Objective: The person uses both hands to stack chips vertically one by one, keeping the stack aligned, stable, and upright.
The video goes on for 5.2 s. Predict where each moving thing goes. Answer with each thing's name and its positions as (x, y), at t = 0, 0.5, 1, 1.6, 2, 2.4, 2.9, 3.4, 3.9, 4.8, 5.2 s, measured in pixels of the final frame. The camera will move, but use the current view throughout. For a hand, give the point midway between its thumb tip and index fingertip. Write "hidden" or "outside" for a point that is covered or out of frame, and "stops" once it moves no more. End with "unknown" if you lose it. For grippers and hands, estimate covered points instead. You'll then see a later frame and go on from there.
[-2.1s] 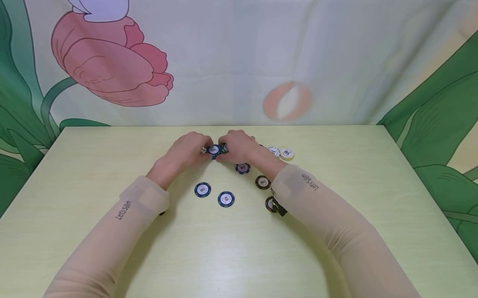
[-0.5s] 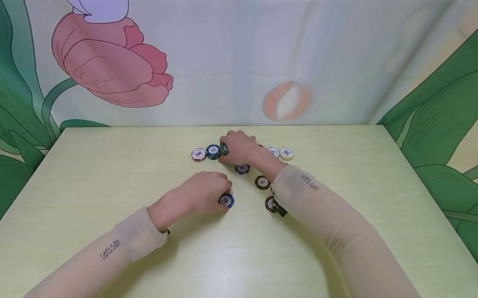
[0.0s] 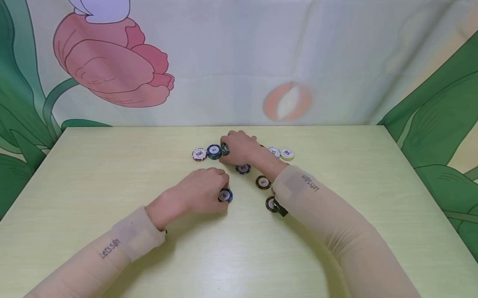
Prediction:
blue poker chip: (225, 195) (214, 167) (210, 152) (211, 151) stops
blue poker chip: (203, 190) (203, 190) (203, 190) (203, 190) (203, 190) (203, 190) (203, 190) (203, 190) (204, 190) (208, 175) (208, 175)
left hand: (219, 191) (210, 167) (210, 154) (211, 152) (209, 154) (210, 153) (211, 153) (207, 156) (201, 184) (205, 174) (204, 175)

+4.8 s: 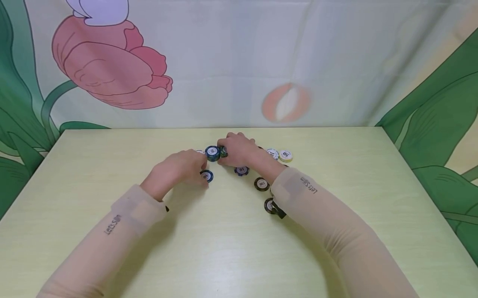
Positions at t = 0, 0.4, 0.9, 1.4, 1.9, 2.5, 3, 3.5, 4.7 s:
blue poker chip: (206, 176) (206, 176) (206, 176) (209, 164) (211, 153) (210, 152) (211, 151) stops
left hand: (203, 176) (203, 176) (200, 176) (203, 164) (206, 156) (208, 152) (206, 154) (208, 153) (219, 152)
right hand: (215, 155) (215, 155) (215, 155) (215, 155) (216, 156) (215, 155) (215, 155) (215, 155) (230, 149)

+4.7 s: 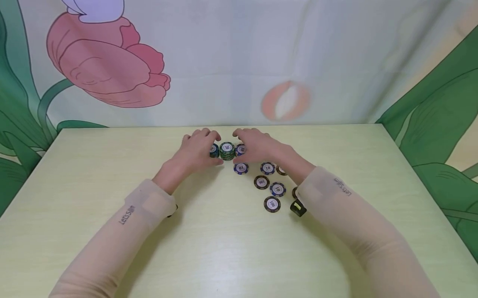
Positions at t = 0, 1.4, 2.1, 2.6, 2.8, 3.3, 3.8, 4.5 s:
purple poker chip: (241, 168) (245, 170) (250, 171) (250, 171) (250, 172) (250, 172) (251, 155) (246, 150)
left hand: (218, 151) (231, 149) (235, 151) (237, 152) (237, 152) (237, 152) (236, 153) (233, 154)
right hand: (229, 148) (245, 171) (245, 172) (245, 171) (247, 174) (250, 174) (248, 159) (243, 153)

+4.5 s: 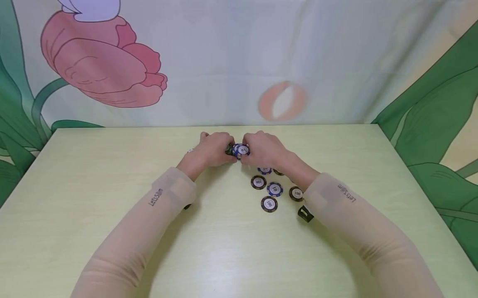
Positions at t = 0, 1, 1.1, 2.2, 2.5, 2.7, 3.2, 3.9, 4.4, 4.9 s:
purple poker chip: (264, 170) (264, 170) (264, 170) (264, 170) (264, 170) (265, 168) (265, 168) (264, 166) (253, 154) (245, 148)
right hand: (240, 153) (238, 150) (238, 150) (255, 160) (257, 166) (257, 167) (258, 166) (260, 166) (249, 156) (244, 151)

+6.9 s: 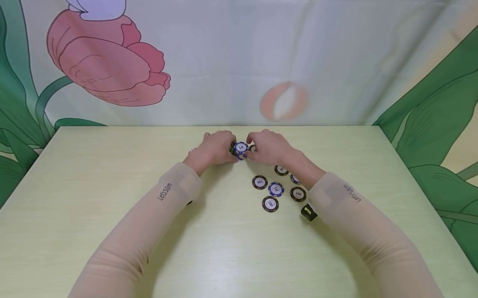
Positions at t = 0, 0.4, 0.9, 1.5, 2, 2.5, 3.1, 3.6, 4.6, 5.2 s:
purple poker chip: (276, 189) (276, 189) (276, 189) (273, 177) (269, 172) (269, 173) (269, 167) (255, 153) (245, 148) (243, 148)
right hand: (241, 149) (252, 157) (267, 180) (264, 172) (260, 170) (262, 172) (261, 166) (250, 155) (242, 152) (242, 150)

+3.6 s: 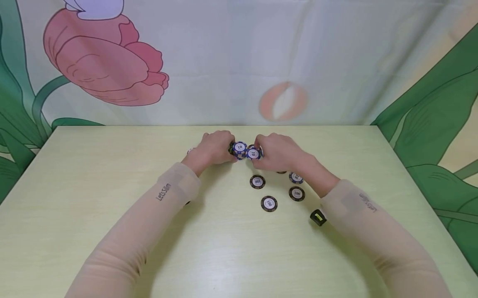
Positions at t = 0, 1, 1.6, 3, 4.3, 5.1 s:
purple poker chip: (254, 153) (243, 148) (242, 147) stops
right hand: (249, 155) (241, 152) (241, 150) (245, 148) (287, 174) (284, 174)

